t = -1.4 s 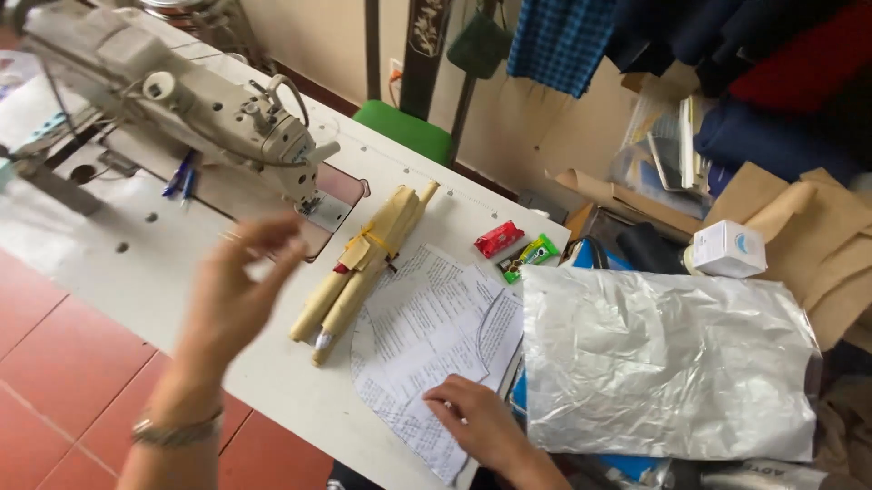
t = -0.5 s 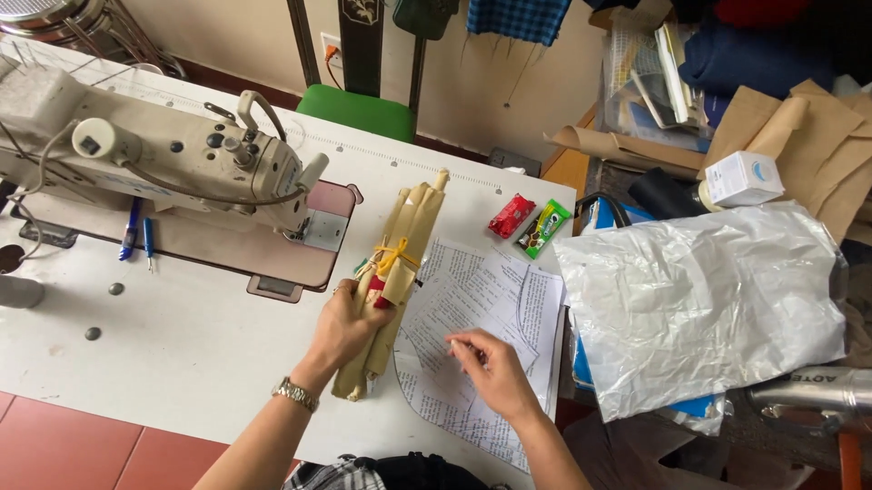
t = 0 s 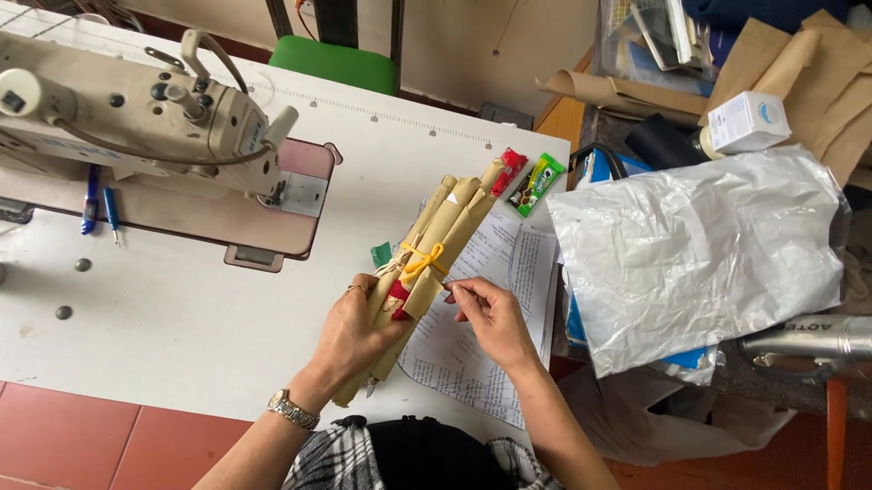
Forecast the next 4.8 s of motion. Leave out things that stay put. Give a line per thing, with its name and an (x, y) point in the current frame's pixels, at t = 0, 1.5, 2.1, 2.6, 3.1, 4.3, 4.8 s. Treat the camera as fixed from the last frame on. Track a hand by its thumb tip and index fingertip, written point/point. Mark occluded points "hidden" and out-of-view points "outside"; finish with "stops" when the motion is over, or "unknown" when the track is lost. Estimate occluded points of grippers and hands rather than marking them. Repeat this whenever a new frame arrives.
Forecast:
bundle of paper rolls with yellow tie: (414, 279) (409, 258) (415, 281) (412, 283) (411, 287) (428, 294) (430, 288)
long tan rolled paper pattern: (431, 274) (431, 271) (440, 295) (436, 304) (433, 309) (440, 313) (441, 301)
red and black fabric tie: hidden (445, 253) (456, 288) (450, 298) (449, 303) (460, 302) (456, 296)
left hand: (412, 332)/(389, 291) (376, 290)/(405, 291) (373, 314)/(406, 313) (364, 307)/(413, 327) (363, 311)/(411, 332) (368, 304)/(374, 282) (387, 368)/(380, 298)
right hand: (457, 291)/(445, 289) (475, 291)/(458, 294) (480, 297)/(466, 297) (469, 311)/(466, 309) (469, 313)/(467, 312) (488, 276)/(473, 265) (484, 276)/(475, 263)

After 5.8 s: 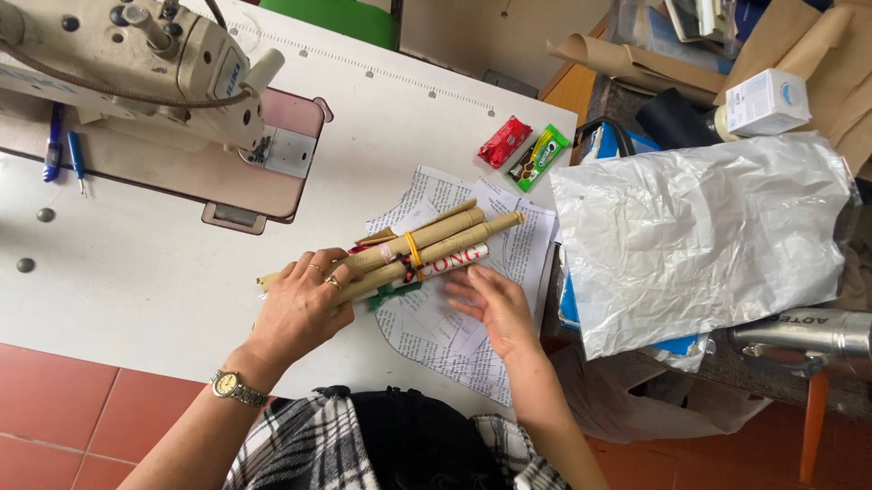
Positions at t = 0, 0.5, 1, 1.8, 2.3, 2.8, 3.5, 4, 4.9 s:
bundle of paper rolls with yellow tie: (388, 263) (388, 257) (385, 262) (382, 260) (381, 260) (371, 268) (391, 265) (405, 263) (433, 273)
long tan rolled paper pattern: (395, 269) (396, 261) (391, 264) (393, 259) (388, 258) (380, 266) (364, 278) (200, 244) (178, 248)
red and black fabric tie: (407, 265) (401, 260) (395, 262) (396, 253) (397, 250) (389, 258) (365, 273) (200, 243) (185, 233)
left hand: (341, 299)/(350, 277) (350, 301)/(350, 286) (335, 307)/(331, 290) (348, 312)/(334, 294) (349, 308)/(334, 290) (336, 312)/(326, 294) (302, 324)/(294, 304) (153, 309)/(132, 299) (396, 322)/(415, 301)
right hand: (469, 274)/(465, 268) (418, 284)/(430, 268) (419, 282)/(424, 277) (402, 277)/(421, 266) (414, 269)/(424, 267) (408, 278)/(416, 274) (429, 269)/(435, 267) (450, 268)/(454, 268) (444, 285)/(438, 263)

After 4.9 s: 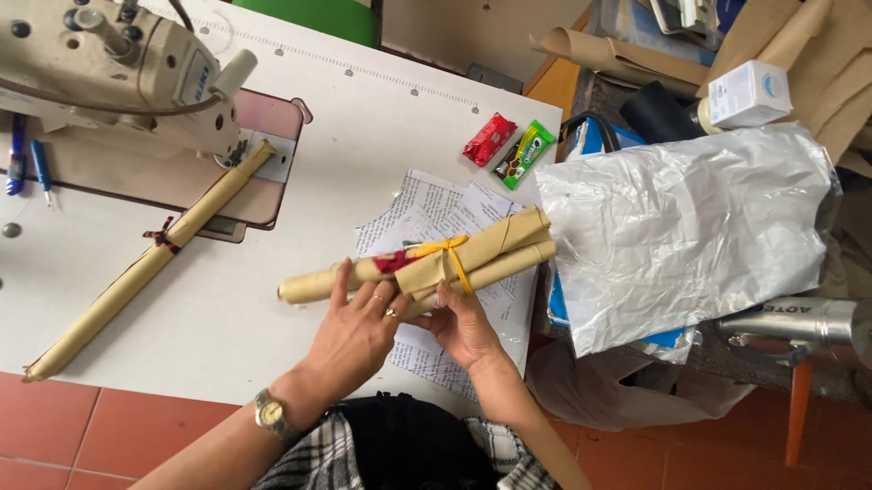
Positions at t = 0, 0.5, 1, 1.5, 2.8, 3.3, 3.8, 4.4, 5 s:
bundle of paper rolls with yellow tie: (422, 268) (447, 278) (462, 274) (471, 272) (468, 260) (489, 284) (494, 291) stops
left hand: (387, 319)/(405, 297) (345, 296)/(342, 281) (356, 308)/(336, 274) (362, 325)/(336, 303) (348, 307)/(357, 318) (418, 330)/(411, 296) (422, 326)/(412, 294) (416, 345)/(408, 291) (384, 323)/(380, 291)
right hand: (434, 280)/(428, 258) (458, 280)/(448, 243) (493, 270)/(464, 229) (507, 273)/(478, 229) (504, 270)/(472, 215) (493, 319)/(489, 258) (495, 331)/(488, 266) (488, 341)/(488, 264) (498, 337)/(496, 227)

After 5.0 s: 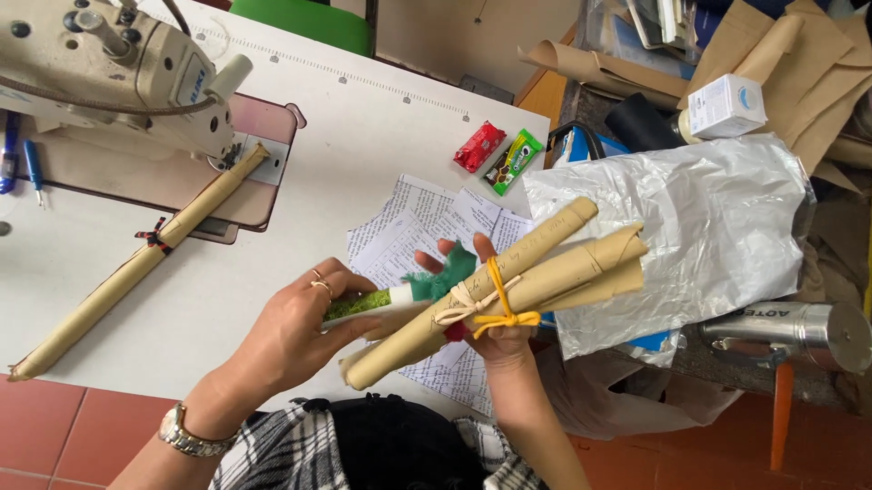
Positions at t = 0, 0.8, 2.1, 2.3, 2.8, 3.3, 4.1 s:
bundle of paper rolls with yellow tie: (484, 295) (480, 304) (470, 280) stops
left hand: (376, 325)/(373, 293) (401, 342)/(392, 297) (410, 324)/(381, 294) (390, 318)/(367, 293) (391, 328)/(390, 312) (382, 321)/(380, 291) (389, 330)/(383, 297)
right hand: (488, 338)/(487, 232) (497, 304)/(479, 265) (455, 302)/(462, 246) (461, 301)/(451, 238) (473, 306)/(473, 242) (465, 314)/(454, 259) (462, 315)/(451, 261)

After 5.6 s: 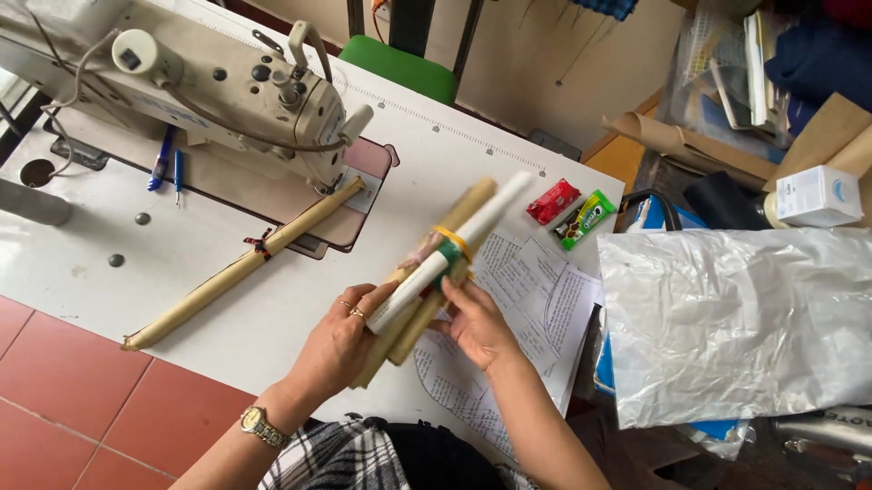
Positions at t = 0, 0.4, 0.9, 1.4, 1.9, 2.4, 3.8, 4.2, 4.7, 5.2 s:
bundle of paper rolls with yellow tie: (431, 272) (410, 248) stops
long tan rolled paper pattern: (248, 261) (248, 261) (379, 282) (421, 320) (425, 324) (436, 307) (445, 336) (382, 280) (544, 328) outside
red and black fabric tie: (259, 245) (259, 245) (381, 279) (454, 317) (464, 309) (449, 287) (475, 338) (498, 301) (485, 272) (485, 272)
left hand: (368, 334)/(392, 286) (262, 276)/(237, 252) (351, 304)/(355, 284) (410, 339)/(417, 311) (436, 340)/(428, 315) (442, 321)/(431, 310) (462, 317)/(469, 312) (387, 274)/(403, 265) (537, 334)/(544, 306) outside
right hand: (443, 280)/(434, 270) (463, 297)/(451, 295) (455, 296)/(450, 274) (476, 316)/(467, 308) (517, 297)/(514, 293) (534, 302)/(540, 289) (495, 358)/(508, 360) (511, 323)/(510, 307) (518, 386)/(538, 367) outside

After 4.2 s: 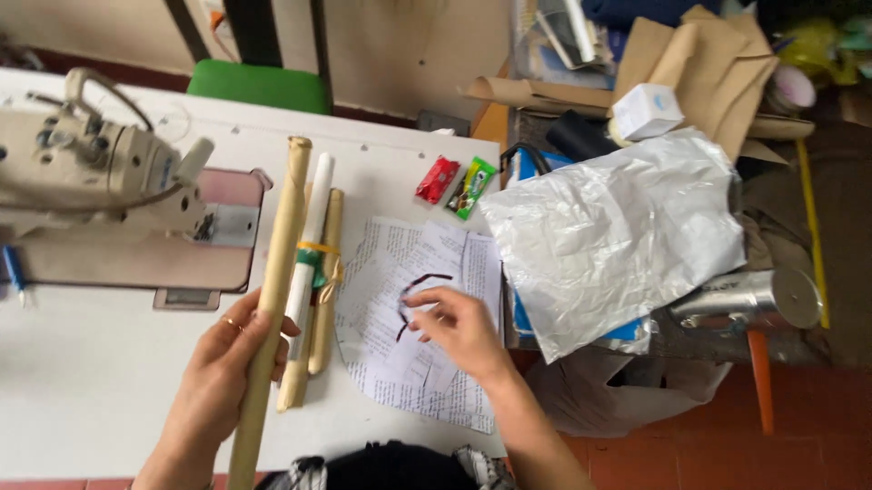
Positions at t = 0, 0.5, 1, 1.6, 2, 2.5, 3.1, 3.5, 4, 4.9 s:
long tan rolled paper pattern: (270, 320) (437, 313) outside outside outside outside outside outside outside outside
red and black fabric tie: (410, 295) (391, 271) (391, 271) hidden hidden hidden hidden hidden hidden hidden
left hand: (271, 314)/(290, 297) (434, 320)/(438, 290) outside outside outside outside outside outside outside outside
right hand: (416, 316)/(413, 300) (426, 376)/(442, 351) outside outside outside outside outside outside outside outside

